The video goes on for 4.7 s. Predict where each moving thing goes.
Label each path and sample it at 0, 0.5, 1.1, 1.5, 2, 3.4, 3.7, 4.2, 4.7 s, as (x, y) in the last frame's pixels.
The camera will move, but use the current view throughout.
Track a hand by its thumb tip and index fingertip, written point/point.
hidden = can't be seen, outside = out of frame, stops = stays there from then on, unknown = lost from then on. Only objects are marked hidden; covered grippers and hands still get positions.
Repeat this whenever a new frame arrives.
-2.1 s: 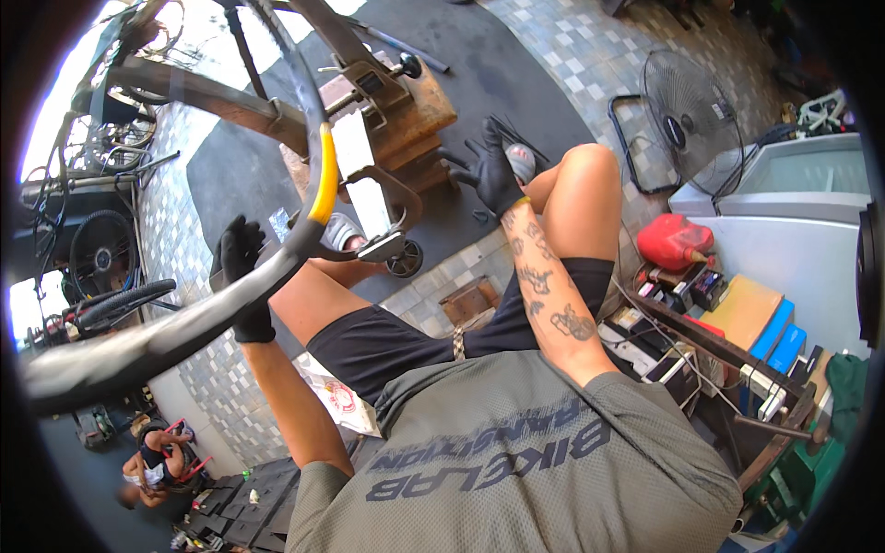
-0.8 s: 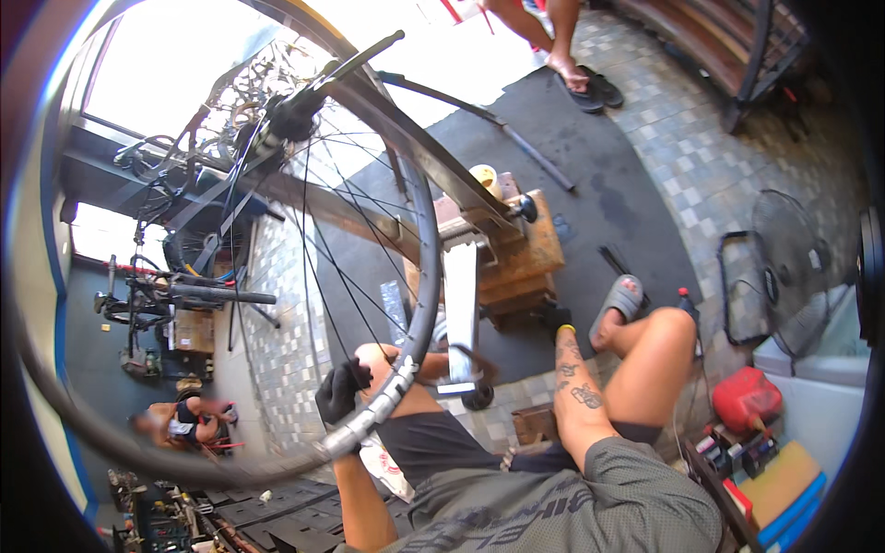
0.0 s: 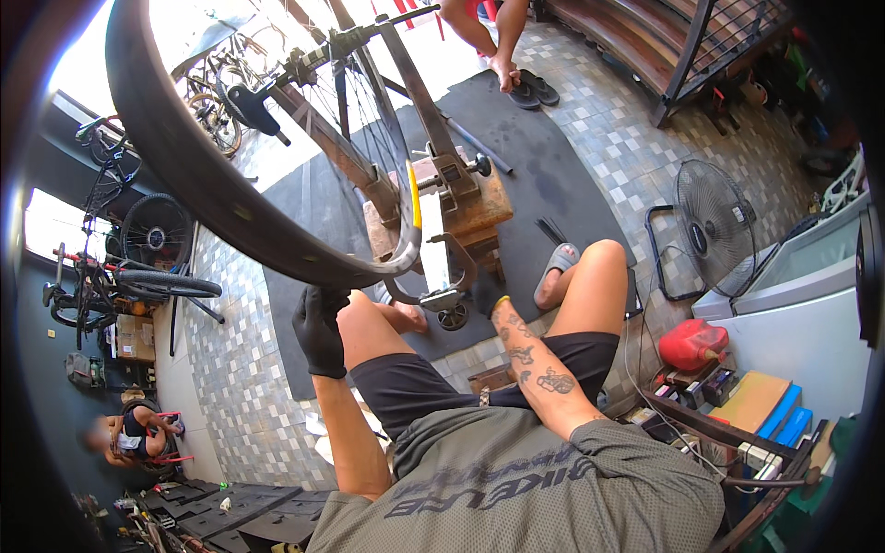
small green spoke wrench: hidden hidden (509, 327) (509, 317) hidden (402, 220) (407, 218) (407, 206) (401, 209)
left hand: (314, 288)/(330, 279) (325, 267)/(336, 253) (368, 185)/(377, 173) (374, 181)/(378, 170) (381, 178)/(374, 160) (371, 194)/(391, 195) (396, 206)/(401, 211) stops
right hand: (455, 265)/(448, 259) (467, 284)/(464, 277) (495, 318)/(500, 322) (503, 303)/(504, 310) (506, 290)/(505, 296) (407, 225)/(398, 209) (408, 224)/(397, 208) (402, 222)/(392, 214) (412, 221)/(410, 214)

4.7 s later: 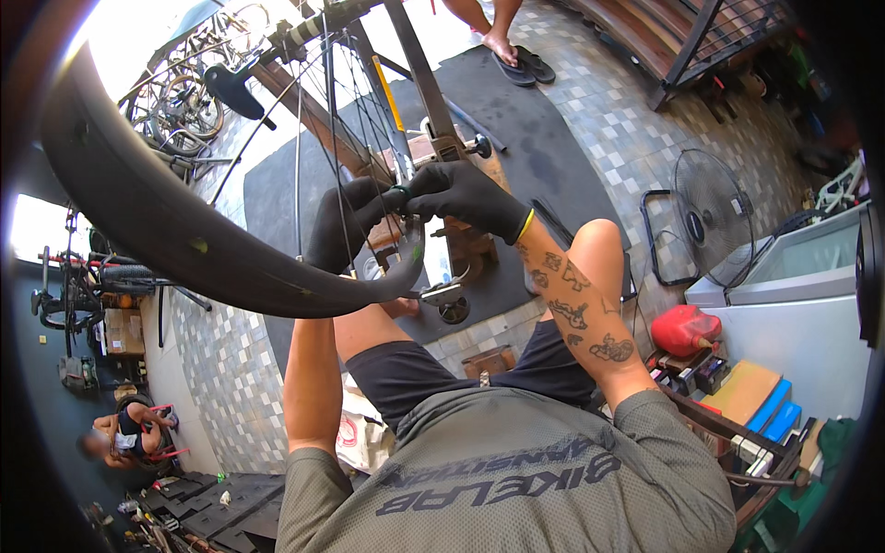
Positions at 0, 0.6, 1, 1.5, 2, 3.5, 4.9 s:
small green spoke wrench: (398, 196) (418, 148) (398, 198) (402, 191) hidden (446, 174) (407, 201)
left hand: (393, 198)/(392, 202) (388, 167)/(394, 163) (397, 159)/(397, 143) (389, 176)/(386, 178) (420, 184)/(405, 203) (385, 163)/(385, 152) (391, 172)/(395, 166)
right hand: (412, 210)/(409, 202) (421, 167)/(419, 164) (410, 210)/(411, 201) (411, 206)/(401, 188) (407, 212)/(409, 172) (454, 183)/(452, 177) (414, 208)/(408, 192)

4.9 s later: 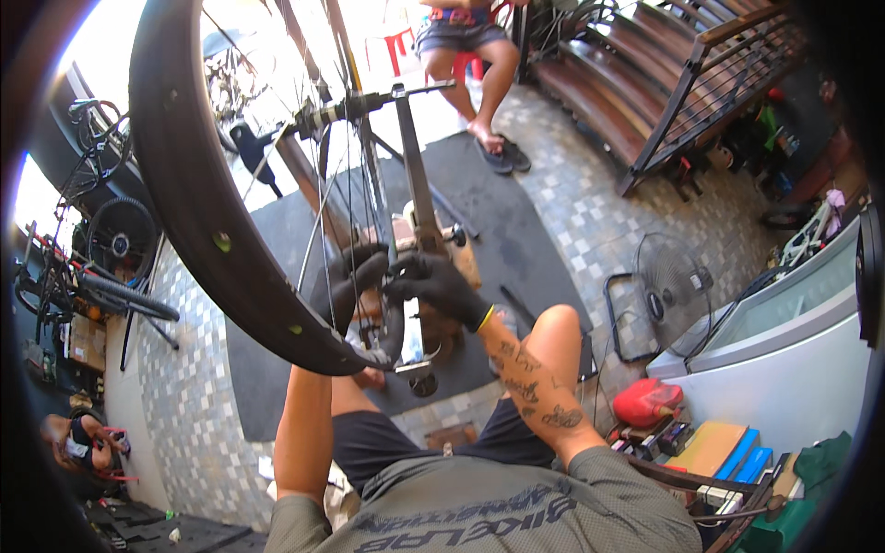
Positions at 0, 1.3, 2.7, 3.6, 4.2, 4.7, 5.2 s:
left hand: (381, 257)/(383, 250) (395, 280)/(379, 286) (370, 281)/(385, 274) (379, 271)/(382, 283) (384, 255)/(375, 237) (388, 234)/(381, 211) (379, 229)/(364, 214)

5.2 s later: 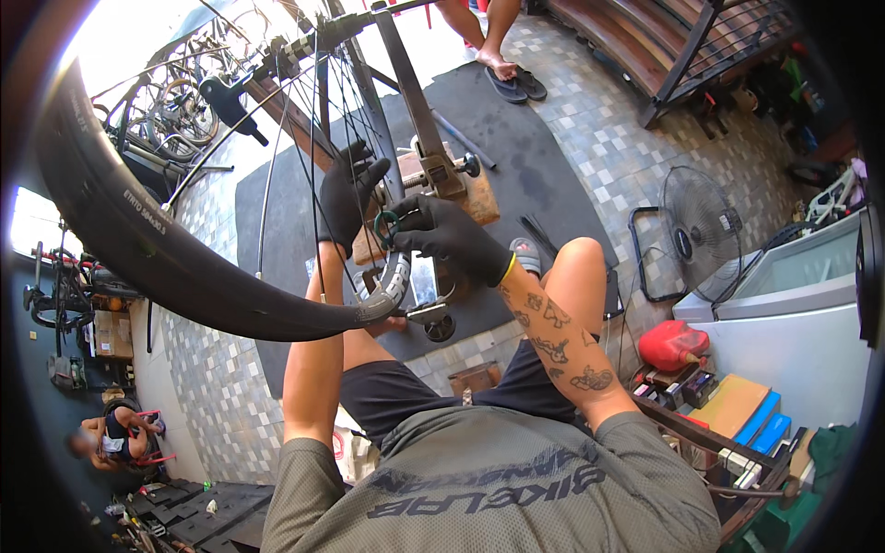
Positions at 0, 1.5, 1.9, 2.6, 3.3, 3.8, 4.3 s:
small green spoke wrench: (387, 223) (406, 179) (390, 222) hidden hidden (390, 218) (388, 217)
left hand: (380, 163)/(364, 150) (375, 190)/(380, 179) (387, 184)/(384, 168) (384, 209)/(391, 208) (393, 211)/(386, 220) (354, 183)/(368, 174) (362, 173)/(368, 163)
right hand: (398, 241)/(390, 219) (414, 193)/(410, 189) (399, 233)/(397, 224) (398, 231)/(384, 221) (399, 232)/(385, 219) (400, 229)/(397, 218) (397, 231)/(397, 219)

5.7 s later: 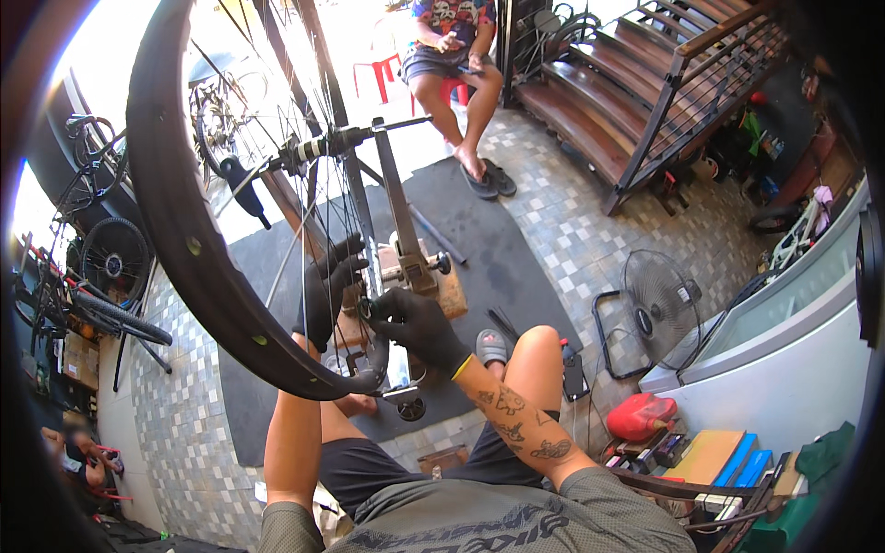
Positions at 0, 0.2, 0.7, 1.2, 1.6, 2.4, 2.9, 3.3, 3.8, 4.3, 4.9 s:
left hand: (353, 258)/(357, 238) (353, 259)/(357, 239) (365, 310)/(370, 304) (378, 311)/(369, 313) (374, 307)/(368, 303) (367, 272)/(373, 263) (357, 287)/(359, 286) (372, 298)/(361, 306) (376, 298)/(362, 306) (339, 274)/(348, 264) (351, 279)/(344, 279)
right hand: (376, 326)/(379, 310) (377, 330)/(377, 313) (377, 327)/(363, 308) (374, 320)/(363, 304) (383, 322)/(375, 309) (381, 324)/(380, 314) (375, 317)/(363, 291) (375, 318)/(362, 301) (382, 318)/(369, 304) (381, 326)/(379, 315) (380, 329)/(377, 304)

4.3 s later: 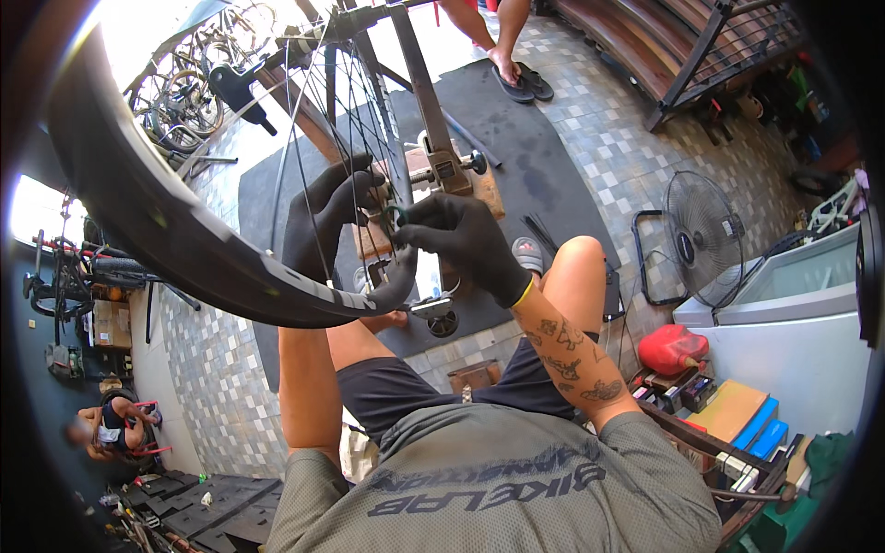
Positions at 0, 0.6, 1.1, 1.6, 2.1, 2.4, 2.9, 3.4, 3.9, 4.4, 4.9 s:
small green spoke wrench: (396, 218) (401, 215) (400, 208) (398, 200) (397, 193) (410, 196) (390, 212) (391, 211) (392, 209) (405, 205) (389, 223)
left hand: (356, 172)/(368, 163) (372, 179)/(365, 181) (392, 217)/(403, 208) (391, 213)/(402, 208) (373, 185)/(377, 192) (377, 180)/(390, 171) (386, 176)/(380, 170) (403, 199)/(385, 214) (385, 172)/(380, 161) (397, 163)/(392, 144) (396, 159)/(385, 138)
right hand: (408, 231)/(406, 218) (408, 234)/(404, 207) (403, 231)/(387, 213) (402, 226)/(385, 214) (407, 199)/(402, 194) (415, 215)/(413, 207) (403, 225)/(393, 203) (396, 226)/(391, 197) (399, 216)/(389, 200) (414, 222)/(413, 197) (402, 237)/(393, 204)

